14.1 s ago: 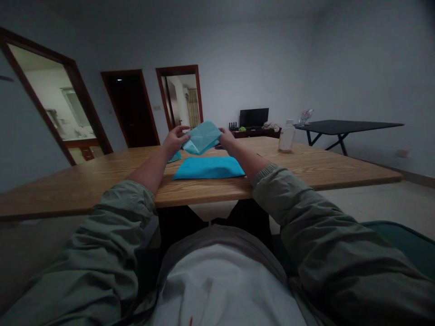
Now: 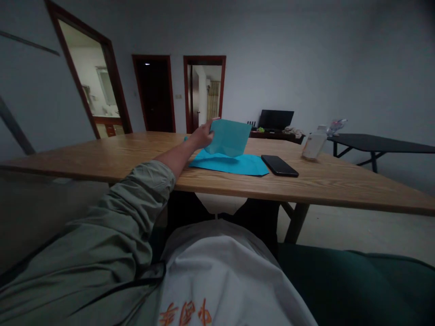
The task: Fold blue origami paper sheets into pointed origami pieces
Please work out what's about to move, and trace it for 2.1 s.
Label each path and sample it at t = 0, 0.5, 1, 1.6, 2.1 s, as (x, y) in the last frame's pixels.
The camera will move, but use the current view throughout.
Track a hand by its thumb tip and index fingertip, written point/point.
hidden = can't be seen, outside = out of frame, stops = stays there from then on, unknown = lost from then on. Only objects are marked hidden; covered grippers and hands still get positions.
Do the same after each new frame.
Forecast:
light blue origami paper sheet: (229, 139) (229, 133) (228, 127) (228, 137) (222, 136)

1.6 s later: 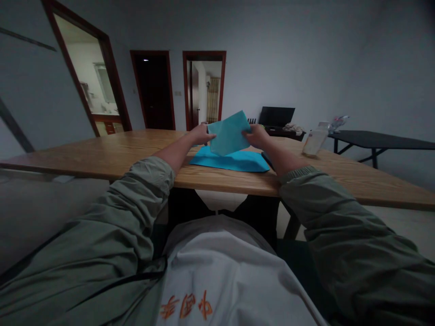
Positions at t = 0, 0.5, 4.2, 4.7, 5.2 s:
light blue origami paper sheet: (228, 134) (222, 133) (223, 126) stops
left hand: (216, 138)/(214, 138) (223, 118)/(226, 122) (221, 132)/(220, 130) (220, 131)/(219, 130) (219, 127)/(219, 126)
right hand: (244, 133)/(244, 137) (223, 138)/(220, 121) unknown

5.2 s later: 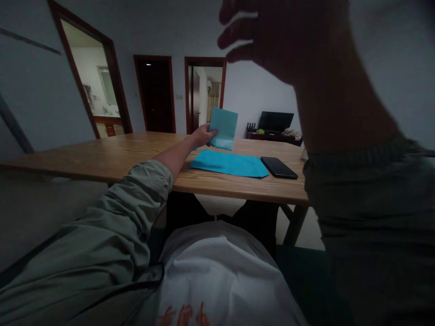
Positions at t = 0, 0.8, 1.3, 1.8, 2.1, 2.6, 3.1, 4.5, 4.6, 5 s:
light blue origami paper sheet: (223, 129) (220, 124) (225, 127) (225, 128) (223, 125) (225, 121) (224, 131) (227, 137) stops
left hand: (218, 131)/(218, 130) (218, 125)/(217, 122) (218, 133)/(219, 126) (218, 139)/(217, 140) (221, 130)/(217, 138) (225, 122)/(226, 124) (224, 122)/(223, 117) (199, 142)/(195, 136) (197, 146)/(194, 142) (192, 149)/(192, 144)
right hand: outside/(227, 23) (229, 136)/(233, 127) (228, 140)/(231, 142) (233, 137)/(234, 135) (233, 136)/(237, 121) (219, 141)/(223, 125) (220, 141)/(224, 130) (234, 135)/(236, 134) stops

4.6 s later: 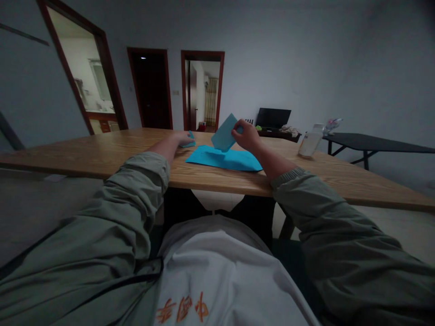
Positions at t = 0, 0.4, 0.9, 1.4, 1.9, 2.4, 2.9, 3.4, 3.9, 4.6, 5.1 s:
left hand: (195, 142)/(192, 138) (190, 146)/(190, 141) (194, 146)/(191, 144) (194, 146)/(192, 142) (192, 143)/(190, 141) (194, 144)/(190, 143) (191, 144)/(189, 142) (197, 130)/(193, 125) (230, 115)/(228, 115) (231, 126)/(230, 117) (216, 119)/(217, 108)
right hand: (233, 131)/(234, 130) (234, 131)/(235, 130) (235, 131)/(235, 130) (235, 132)/(235, 130) (234, 132)/(234, 131) (234, 132)/(234, 131) (234, 132)/(234, 131) (234, 132)/(233, 123) (228, 130)/(228, 119) (227, 131)/(226, 118) (240, 119)/(244, 111)

